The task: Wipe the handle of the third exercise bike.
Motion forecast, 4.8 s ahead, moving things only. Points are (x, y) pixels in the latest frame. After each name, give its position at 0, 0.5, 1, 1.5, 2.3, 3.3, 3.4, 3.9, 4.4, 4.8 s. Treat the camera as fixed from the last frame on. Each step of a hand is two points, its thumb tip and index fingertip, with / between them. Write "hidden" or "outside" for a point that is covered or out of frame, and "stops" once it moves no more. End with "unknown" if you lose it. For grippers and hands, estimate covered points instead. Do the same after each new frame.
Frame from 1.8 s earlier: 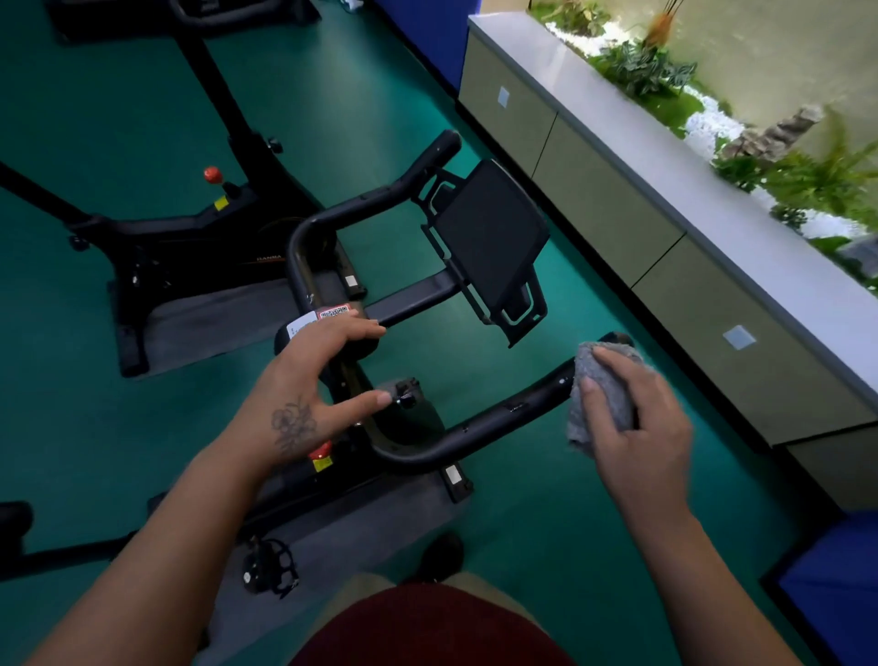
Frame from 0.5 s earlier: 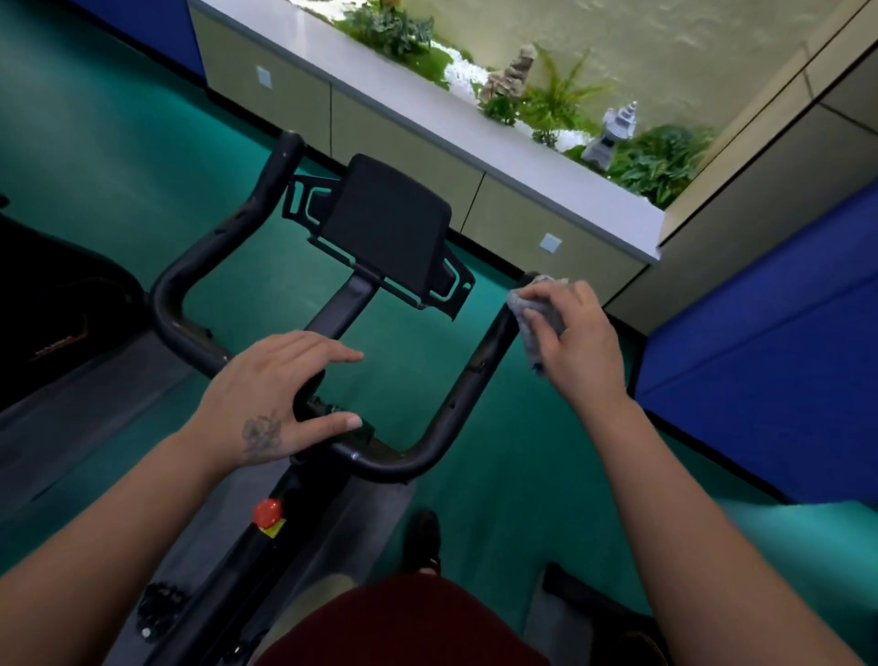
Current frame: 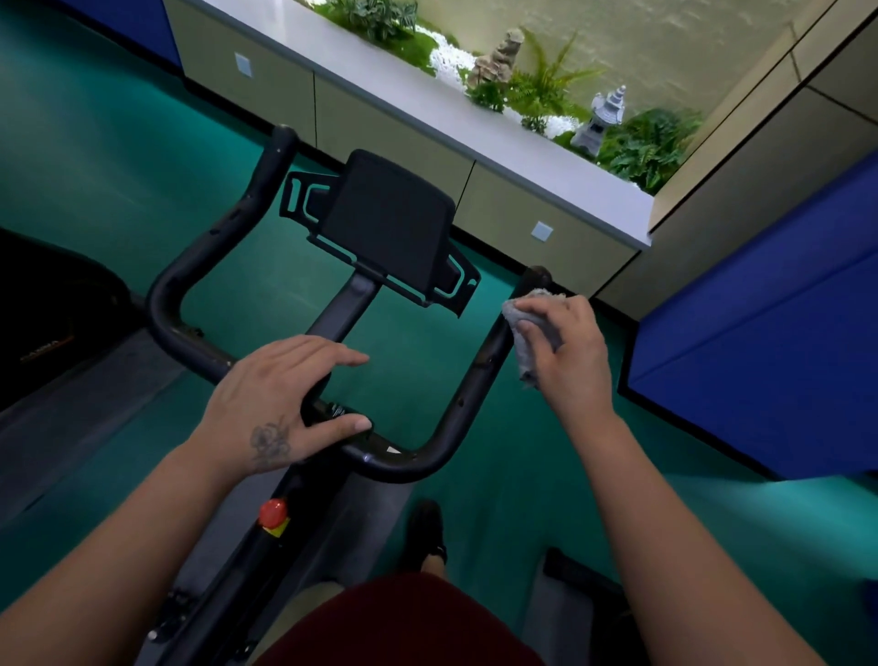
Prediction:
gray cleaning cloth: (531, 331) (518, 341) (516, 344) (514, 350) (515, 342) (506, 363) (503, 358) (502, 369) (491, 394) (488, 418)
left hand: (369, 417)/(360, 361) (367, 416)/(359, 365) (365, 410)/(357, 361) (332, 434)/(322, 358) (333, 455)/(322, 356) stops
right hand: (521, 323)/(516, 308) (507, 336)/(499, 323) (505, 331)/(499, 317) (503, 337)/(496, 323) (508, 333)/(500, 321) (501, 348)/(492, 338) (501, 343)/(493, 333) (499, 350)/(489, 341) (487, 363)/(476, 356) (475, 390)/(470, 379)

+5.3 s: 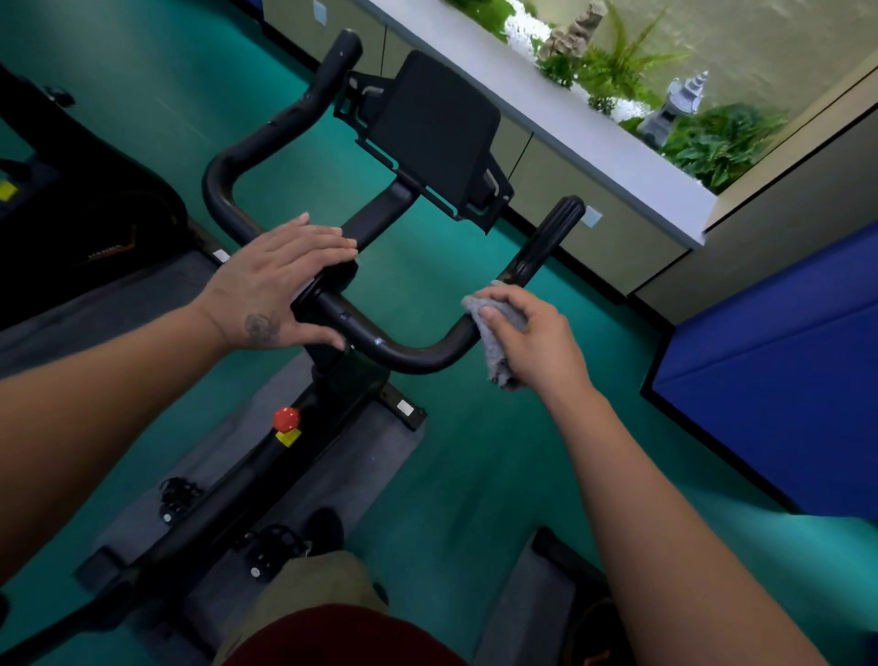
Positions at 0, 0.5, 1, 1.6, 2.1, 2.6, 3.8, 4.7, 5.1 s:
gray cleaning cloth: (495, 334) (492, 345) (472, 363) (454, 373) (439, 386) (409, 377) (405, 380) (382, 364) (374, 360)
left hand: (352, 341)/(350, 243) (350, 341)/(351, 242) (345, 338)/(347, 241) (343, 339)/(346, 242) (342, 340)/(349, 244) (342, 338)/(347, 243) (341, 341)/(347, 247) (331, 340)/(339, 241) (323, 345)/(338, 242)
right hand: (485, 305)/(480, 295) (484, 319)/(479, 305) (468, 333)/(464, 319) (449, 341)/(450, 333) (437, 355)/(439, 341) (395, 363)/(405, 340) (387, 355)/(404, 336) (364, 344)/(381, 327) (357, 341)/(374, 319)

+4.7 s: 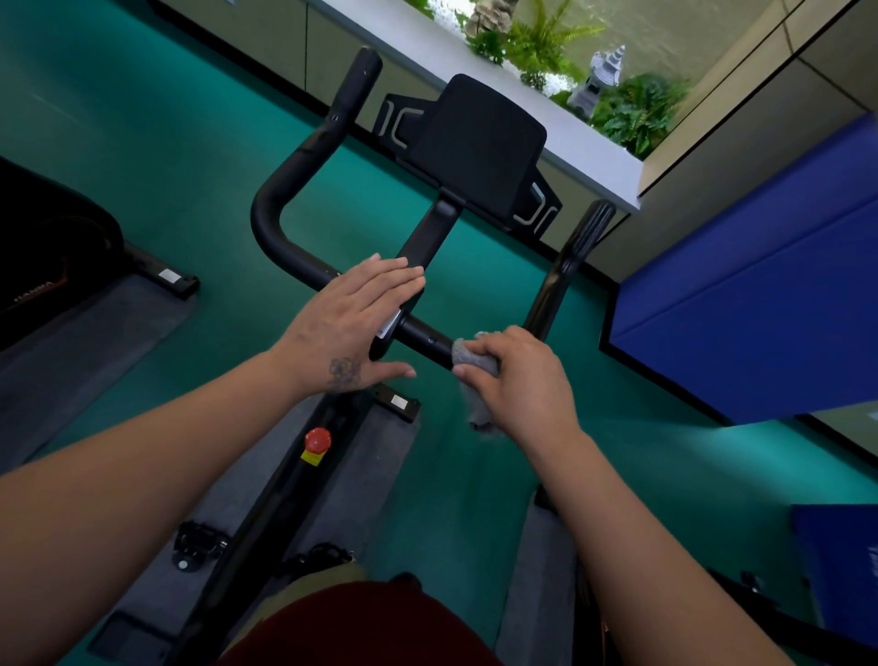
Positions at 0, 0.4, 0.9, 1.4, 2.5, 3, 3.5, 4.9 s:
gray cleaning cloth: (476, 380) (470, 379) (440, 364) (425, 363) (609, 321) (615, 255) (611, 258) (602, 261)
left hand: (421, 366)/(413, 270) (415, 372)/(414, 272) (411, 373)/(414, 273) (412, 366)/(413, 272) (506, 296)/(480, 233) (595, 262)/(573, 205) (578, 221)/(554, 136) (575, 252)/(547, 162)
right hand: (457, 365)/(464, 346) (452, 364)/(458, 339) (421, 348)/(428, 323) (403, 335)/(417, 319) (616, 284)/(633, 290) (623, 242)/(634, 225) (616, 239)/(622, 230) (603, 240)/(608, 234)

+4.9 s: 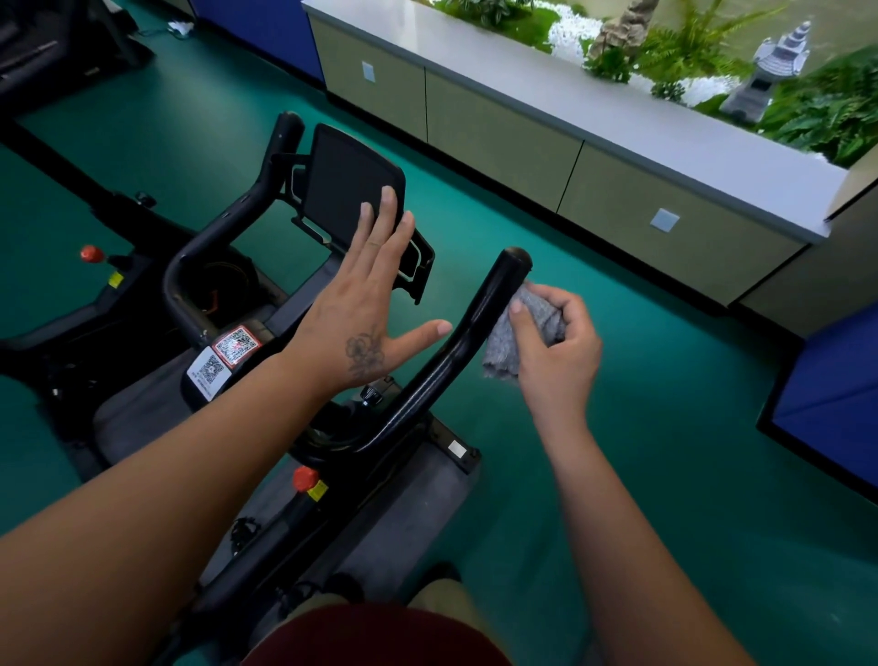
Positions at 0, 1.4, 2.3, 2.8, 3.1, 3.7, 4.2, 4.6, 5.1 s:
gray cleaning cloth: (519, 331) (472, 403) (450, 417) (449, 418) (446, 427) (435, 435) (395, 476) (327, 500) (279, 481)
left hand: (451, 321)/(405, 210) (422, 337)/(399, 224) (294, 398)/(303, 328) (285, 410)/(300, 333) (284, 424)/(297, 331) (280, 420)/(293, 329) (275, 423)/(292, 335) (269, 429)/(291, 343) (249, 456)/(292, 360)
right hand: (518, 302)/(528, 295) (468, 377)/(480, 372) (450, 391)/(461, 389) (453, 394)/(460, 391) (449, 405)/(460, 400) (437, 414)/(449, 411) (405, 451)/(417, 456) (337, 478)/(360, 486) (292, 486)/(298, 490)

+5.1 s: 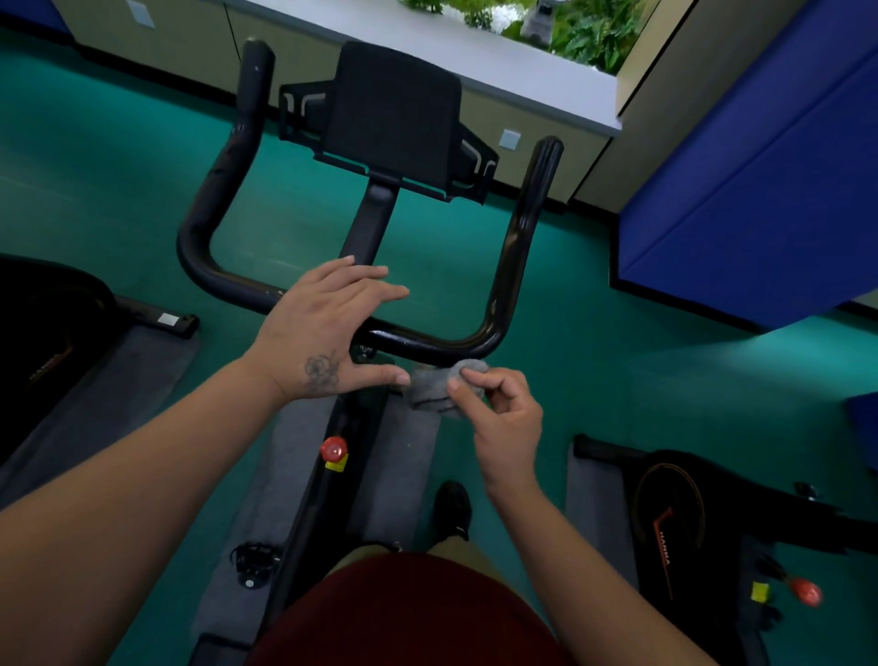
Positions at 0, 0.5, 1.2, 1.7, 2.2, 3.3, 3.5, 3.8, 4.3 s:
gray cleaning cloth: (442, 384) (423, 381) (416, 380) (414, 392) (440, 264) (443, 315) (454, 314) (474, 311) (486, 305)
left hand: (412, 373)/(397, 285) (402, 375)/(387, 268) (399, 384)/(388, 267) (389, 395)/(370, 269) (401, 383)/(368, 263) (440, 348)/(399, 288) (464, 326)/(431, 315) (486, 324)/(462, 320) (484, 308)/(467, 306)
right hand: (454, 383)/(465, 381) (425, 388)/(447, 391) (414, 387)/(436, 390) (428, 391)/(451, 386) (446, 267)/(447, 227) (443, 321)/(431, 297) (457, 322)/(448, 285) (490, 303)/(488, 264) (545, 258)/(559, 237)

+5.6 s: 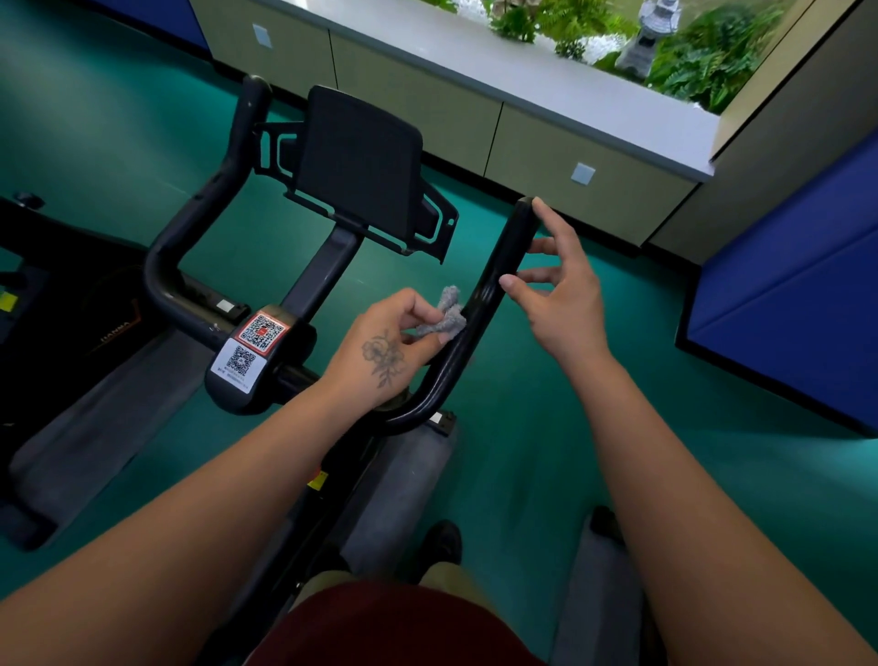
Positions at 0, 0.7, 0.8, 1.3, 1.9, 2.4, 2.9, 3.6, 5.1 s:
gray cleaning cloth: (442, 316) (461, 292) (471, 278) (496, 227) (530, 209) (520, 227) (515, 230) (512, 235) (406, 407)
left hand: (446, 338)/(437, 331) (458, 315)/(450, 309) (467, 303)/(464, 295) (486, 250)/(484, 244) (487, 202)/(479, 188) (485, 262)/(481, 229) (375, 310)/(368, 265) (325, 379)/(311, 312) (312, 411)/(306, 332)
right hand: (505, 282)/(538, 200) (504, 280)/(538, 199) (503, 281)/(537, 201) (510, 271)/(538, 201) (548, 229)/(573, 184) (546, 252)/(534, 203) (533, 257)/(506, 213) (522, 265)/(500, 223) (391, 434)/(393, 387)

